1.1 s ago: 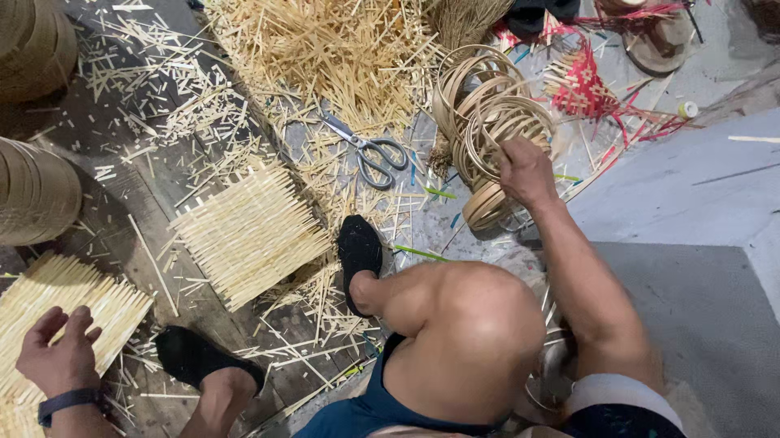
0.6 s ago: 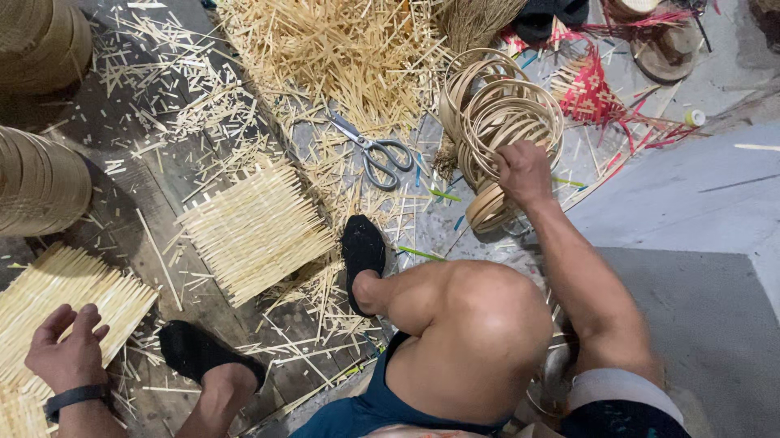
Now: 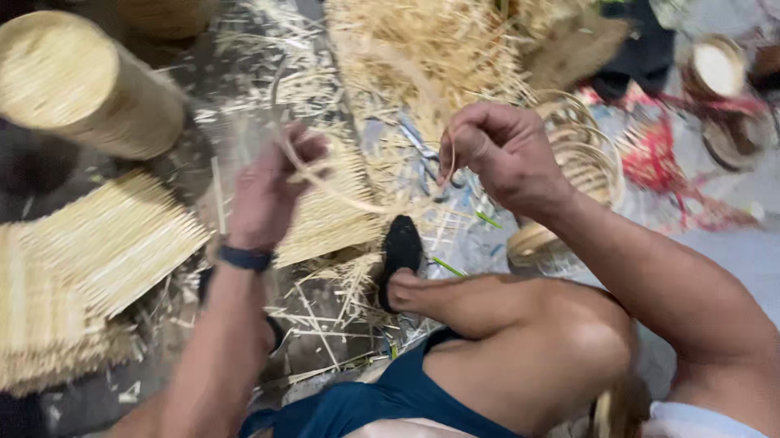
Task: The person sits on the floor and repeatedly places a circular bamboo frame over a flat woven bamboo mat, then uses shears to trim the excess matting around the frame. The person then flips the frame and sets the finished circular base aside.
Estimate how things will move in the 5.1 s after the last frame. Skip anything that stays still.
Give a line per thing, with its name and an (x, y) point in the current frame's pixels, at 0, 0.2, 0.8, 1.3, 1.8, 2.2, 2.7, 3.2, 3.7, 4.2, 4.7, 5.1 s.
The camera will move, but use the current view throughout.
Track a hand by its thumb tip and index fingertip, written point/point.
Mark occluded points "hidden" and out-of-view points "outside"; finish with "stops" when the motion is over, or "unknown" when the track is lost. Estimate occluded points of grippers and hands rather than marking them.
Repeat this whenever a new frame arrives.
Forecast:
circular bamboo frame: (362, 128) (343, 152) (341, 237) (309, 197) (283, 183) (273, 159) (283, 172) (306, 200) (305, 202) (306, 210) (305, 213) (307, 199)
woven bamboo mat: (327, 204) (327, 204) (327, 204) (327, 204) (327, 204) (327, 204) (327, 204) (327, 204) (327, 204) (327, 204) (327, 204) (311, 191)
left hand: (267, 149)/(287, 134) (242, 154)/(275, 144) (251, 140)/(283, 199) (225, 155)/(266, 166) (209, 148)/(206, 172) (194, 164)/(212, 183) (225, 187)/(230, 191) (270, 218)/(260, 213) (267, 222)/(258, 220) (267, 228)/(261, 225) (270, 218)/(260, 213) (284, 168)/(284, 164)
right hand: (461, 137)/(454, 144) (389, 117)/(396, 71) (290, 192)/(281, 187) (308, 141)/(313, 131) (329, 119)/(346, 153) (338, 114)/(341, 152) (329, 155)/(332, 149) (343, 183)/(344, 175) (342, 187)/(346, 180) (343, 193)/(345, 186) (330, 209)/(333, 187) (300, 253)/(283, 211)

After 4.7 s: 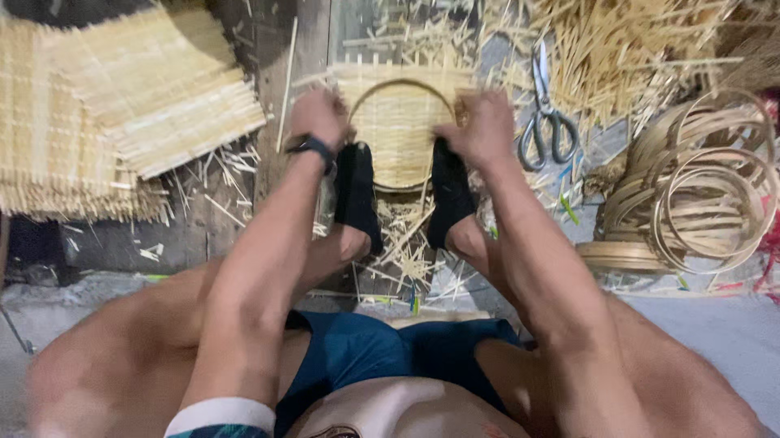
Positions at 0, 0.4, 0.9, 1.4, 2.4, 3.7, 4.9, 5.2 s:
circular bamboo frame: (400, 134) (413, 120) (409, 122) (407, 130) (419, 102) (422, 122) (419, 125) (406, 104)
woven bamboo mat: (400, 128) (420, 89) (415, 85) (421, 118) (445, 71) (444, 95) (435, 99) hidden
metal shears: (545, 112) (545, 112) (545, 112) (545, 112) (544, 132) (469, 118) (464, 112) (476, 125)
round wooden mold: hidden hidden hidden hidden (420, 100) (425, 122) (419, 125) (405, 106)
left hand: (357, 120)/(348, 109) (407, 71)/(407, 65) (403, 65)/(406, 65) (414, 103)/(405, 83) (429, 134)/(423, 68) (422, 171)/(438, 99) (407, 176)/(446, 127) (441, 166)/(490, 162)
right hand: (433, 146)/(447, 121) (377, 179)/(380, 124) (421, 75)/(420, 69) (513, 54)/(500, 53) (514, 167)/(524, 169) (492, 140)/(511, 130) (477, 139)/(506, 126) (490, 143)/(516, 124)

